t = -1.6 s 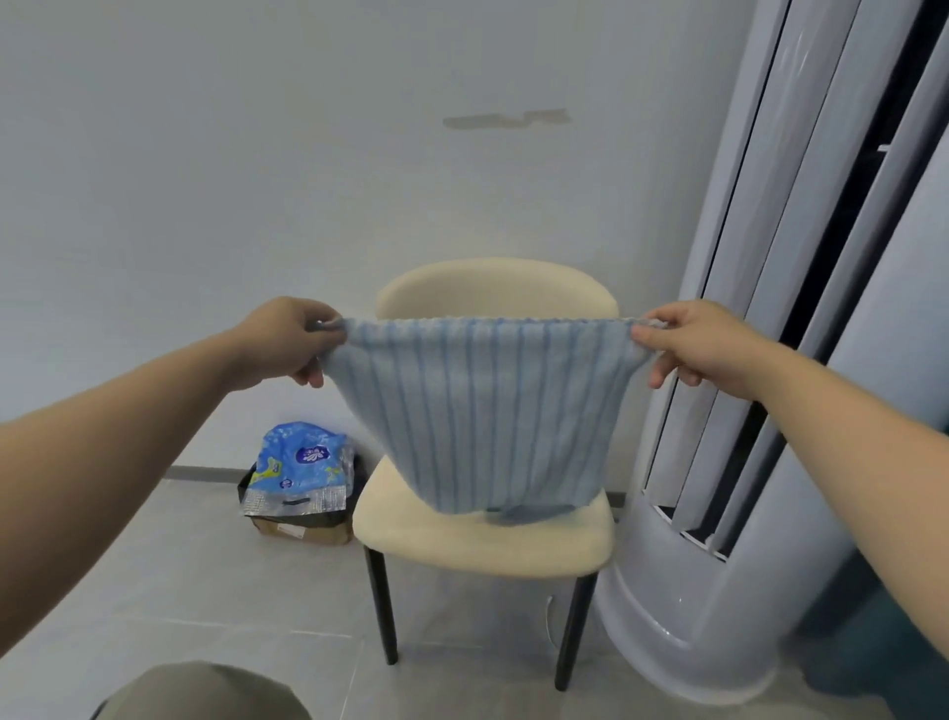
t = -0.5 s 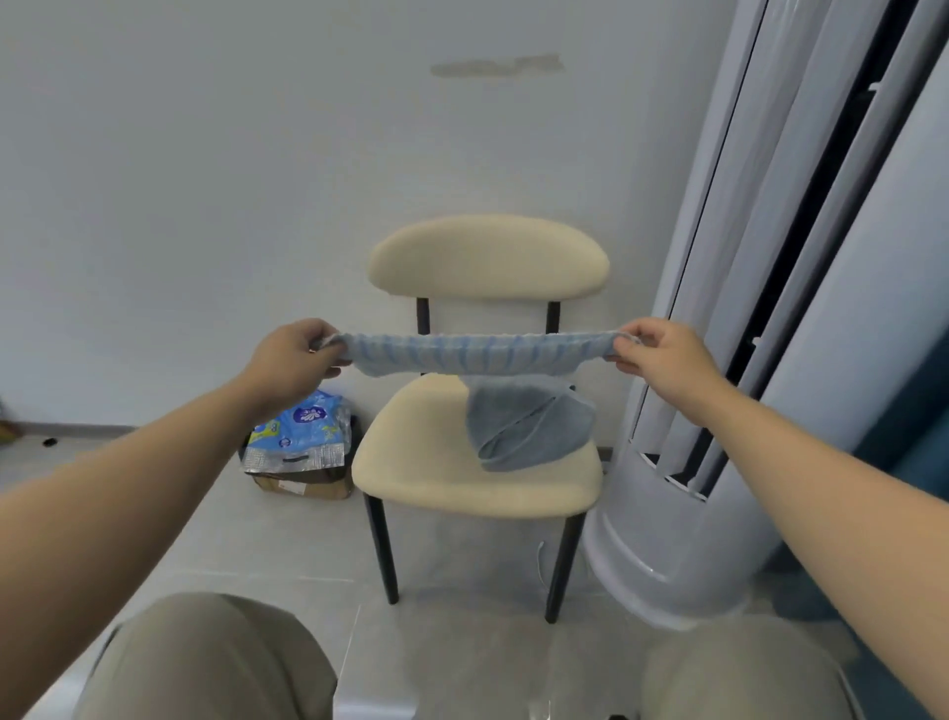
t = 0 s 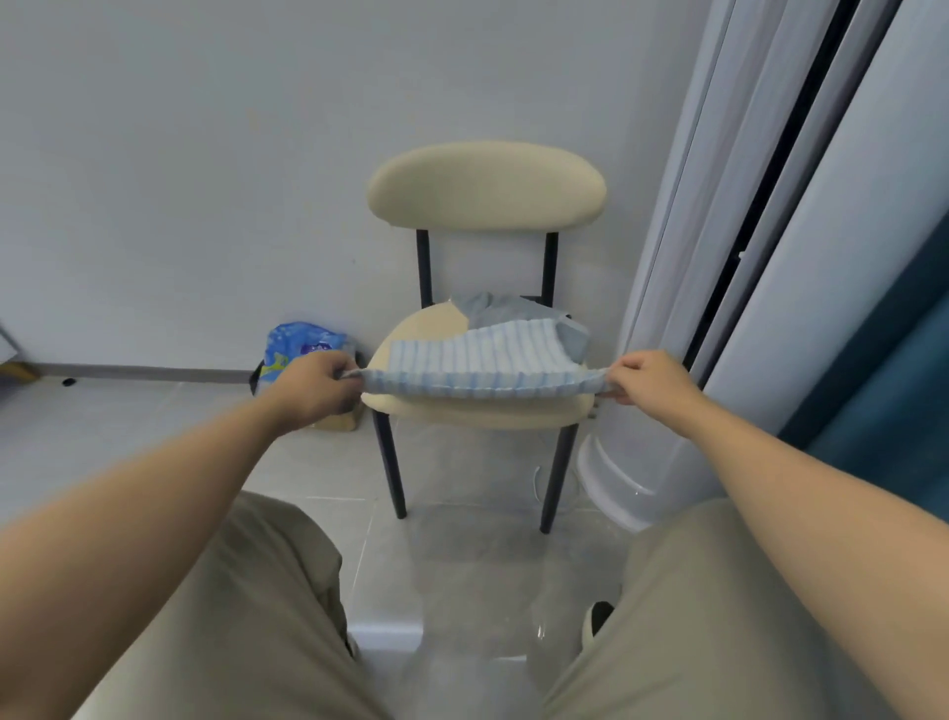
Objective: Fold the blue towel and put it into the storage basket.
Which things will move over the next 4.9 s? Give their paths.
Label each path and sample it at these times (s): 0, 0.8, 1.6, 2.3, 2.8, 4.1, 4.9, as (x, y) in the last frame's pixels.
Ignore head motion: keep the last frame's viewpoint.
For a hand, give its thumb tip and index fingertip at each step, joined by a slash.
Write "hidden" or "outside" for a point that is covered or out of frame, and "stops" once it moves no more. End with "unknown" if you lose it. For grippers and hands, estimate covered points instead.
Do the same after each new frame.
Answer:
light blue striped towel: (483, 364) (471, 377) (477, 385) (468, 343) (470, 340) (479, 356) (488, 362)
left hand: (358, 383)/(348, 394) (368, 346)/(370, 354) (394, 353)/(399, 348) (378, 302)/(372, 297) (366, 303)/(360, 306) (392, 366)/(401, 349) (488, 338)/(470, 318)
right hand: (610, 381)/(600, 390) (574, 337)/(570, 346) (543, 337)/(542, 336) (567, 322)/(554, 310) (582, 301)/(579, 301) (560, 364)/(562, 355) (550, 332)/(560, 335)

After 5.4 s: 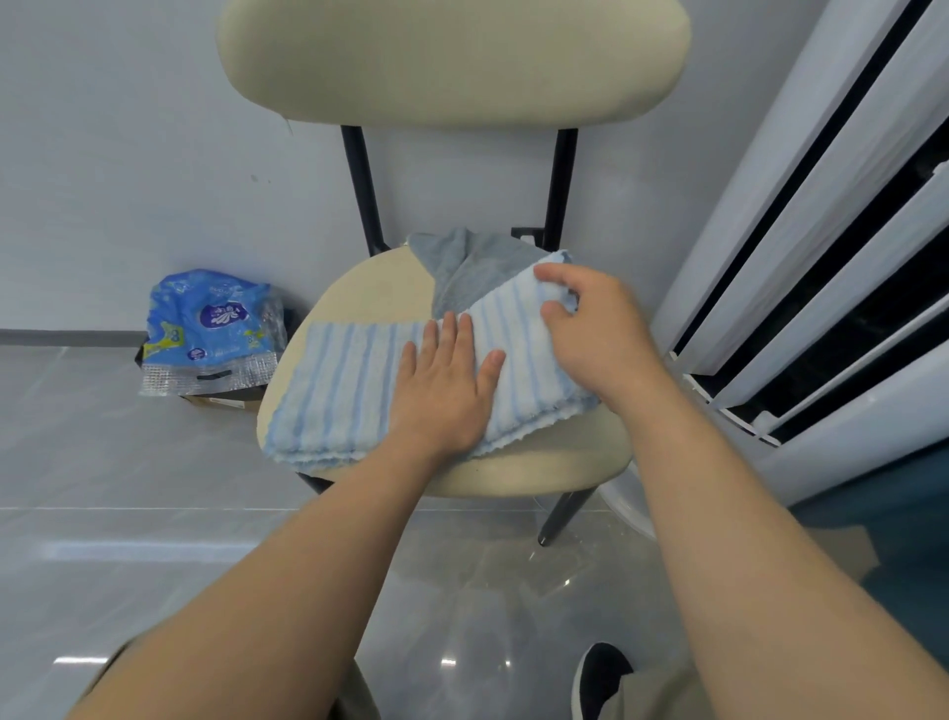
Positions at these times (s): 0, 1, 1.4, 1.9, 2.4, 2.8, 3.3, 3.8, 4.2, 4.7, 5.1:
light blue striped towel: (460, 374) (364, 387) (349, 383) (356, 382) (382, 385) (381, 392) (371, 383) (367, 383) (375, 386) (371, 383) (371, 359)
left hand: (492, 354)/(461, 317) (372, 358)/(382, 360) (323, 363)/(319, 356) (295, 382)/(284, 374) (342, 336)/(349, 296) (361, 347)/(349, 316) (355, 361)/(341, 325) (353, 380)/(332, 342) (306, 360)/(290, 356) (317, 346)/(296, 371) (332, 328)/(326, 345)
right hand: (556, 301)/(541, 265) (365, 313)/(361, 285) (369, 369)/(370, 335) (368, 390)/(367, 348) (390, 317)/(406, 291) (383, 345)/(409, 315) (377, 372)/(399, 332) (375, 401)/(396, 353) (422, 340)/(455, 357) (404, 330)/(443, 355) (421, 301)/(436, 321)

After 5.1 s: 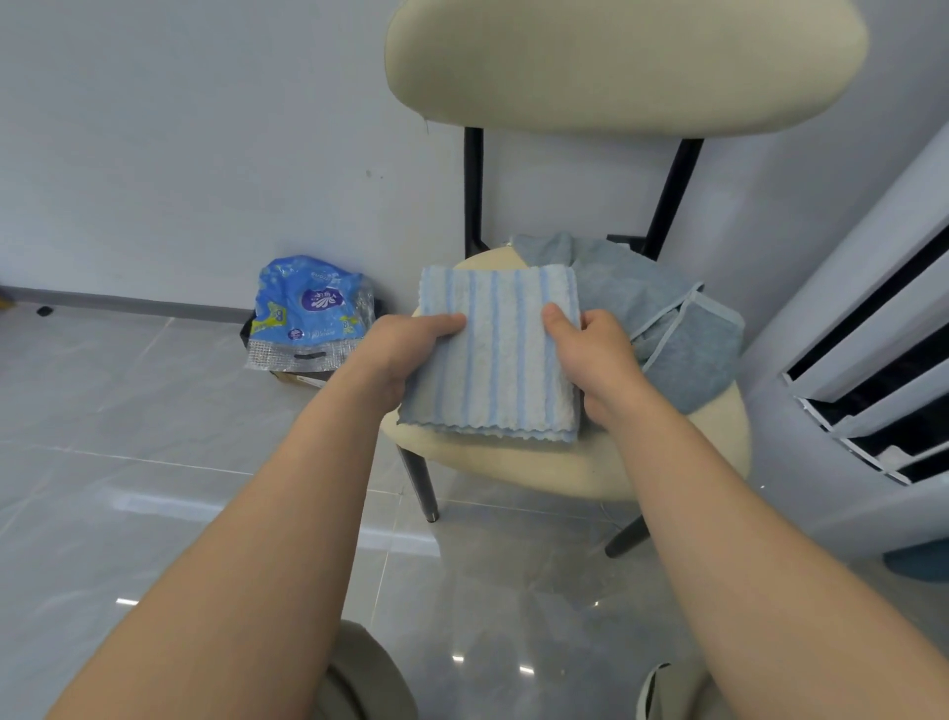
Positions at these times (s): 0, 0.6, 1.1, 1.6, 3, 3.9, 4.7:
light blue striped towel: (495, 353) (530, 365) (470, 49) hidden hidden outside outside
left hand: (467, 320)/(454, 336) (490, 339)/(500, 344) outside/(383, 19) unknown
right hand: (550, 301)/(556, 322) (578, 312)/(587, 325) outside/(557, 16) unknown

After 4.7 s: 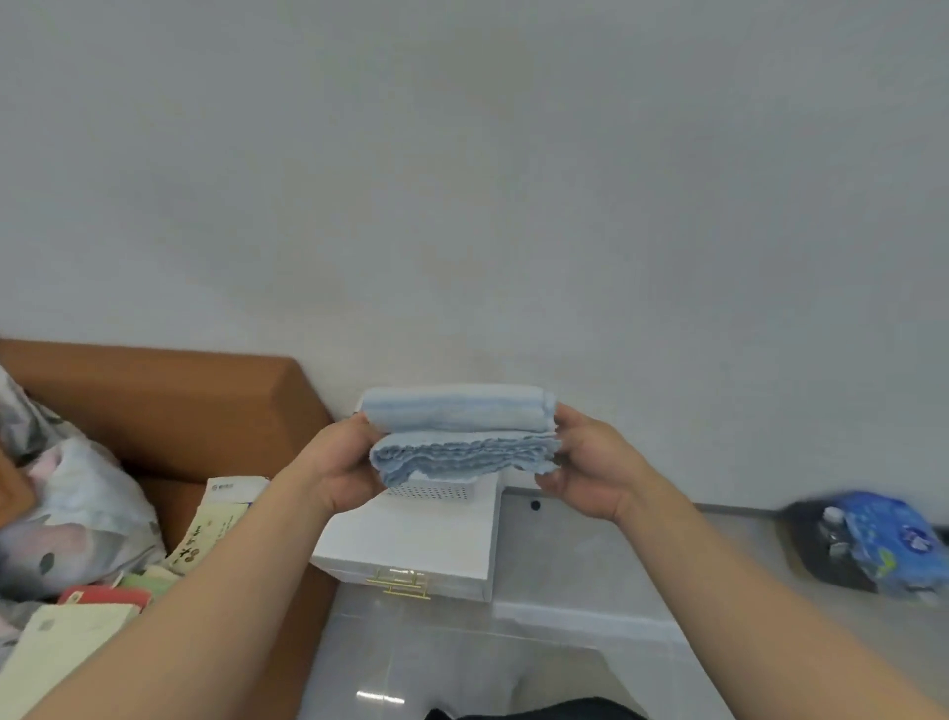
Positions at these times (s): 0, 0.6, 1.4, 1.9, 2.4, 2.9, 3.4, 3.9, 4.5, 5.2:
light blue striped towel: (460, 432) (479, 398) (360, 374) (349, 379) (342, 373) (349, 381) (359, 403) (365, 405) (374, 411) (373, 408)
left hand: (410, 433)/(427, 411) (452, 393)/(460, 402) (365, 387)/(383, 383) (356, 452)/(371, 440) (358, 433)/(371, 433) (354, 421)/(361, 400) (371, 430)/(393, 405) (376, 414)/(390, 418) stops
right hand: (534, 458)/(507, 409) (523, 410)/(526, 418) (386, 434)/(412, 427) (414, 403)/(442, 401) (377, 394)/(398, 405) (375, 407)/(401, 407) (382, 427)/(404, 426) (357, 457)/(365, 438) (359, 466)/(373, 437) (359, 451)/(365, 445)

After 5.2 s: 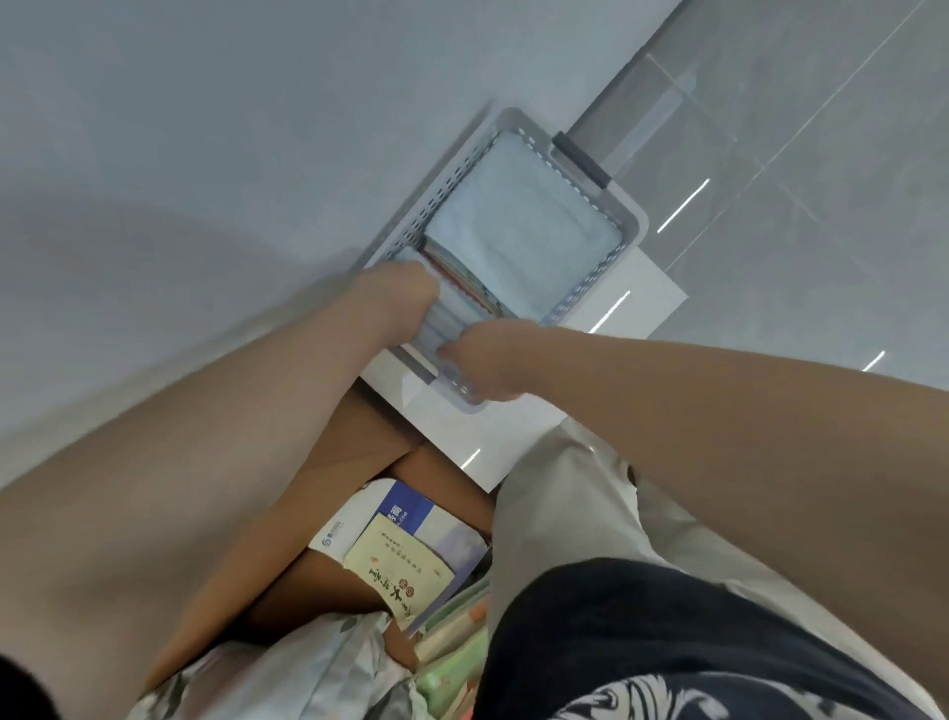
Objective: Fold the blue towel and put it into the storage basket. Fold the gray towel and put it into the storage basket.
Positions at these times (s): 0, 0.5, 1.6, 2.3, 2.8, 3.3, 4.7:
light blue striped towel: (449, 319) (481, 387) hidden hidden hidden hidden hidden
left hand: (401, 309)/(412, 304) (424, 312)/(433, 323) outside unknown
right hand: (472, 376)/(454, 359) (554, 360)/(517, 345) unknown

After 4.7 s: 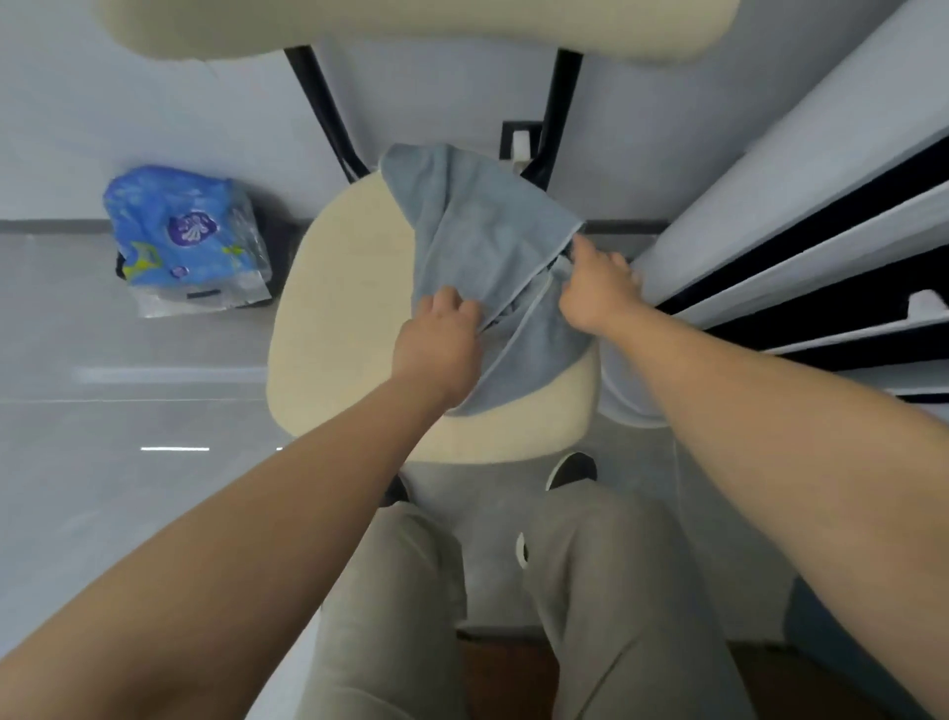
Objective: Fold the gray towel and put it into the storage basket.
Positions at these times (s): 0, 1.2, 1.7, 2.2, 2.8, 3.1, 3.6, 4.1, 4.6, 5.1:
gray towel: (497, 275) (460, 402) (474, 373) (446, 419) (433, 455) (470, 477) (413, 406) (367, 376) (366, 348) (359, 365)
left hand: (470, 337)/(466, 320) (481, 391)/(495, 346) (531, 349)/(555, 325) (435, 317)/(436, 309) (410, 356)/(404, 381) (446, 473)/(418, 402) (205, 282)/(273, 232) (9, 219)/(115, 191) outside/(108, 154) outside/(70, 145)
right hand: (569, 287)/(572, 245) (562, 434)/(544, 428) (589, 383)/(581, 384) (564, 395)/(559, 399) (424, 380)/(465, 373) (389, 389)/(447, 365) (409, 403)/(442, 363) (427, 364)/(462, 327) (498, 310)/(447, 304) (420, 365)/(406, 347)

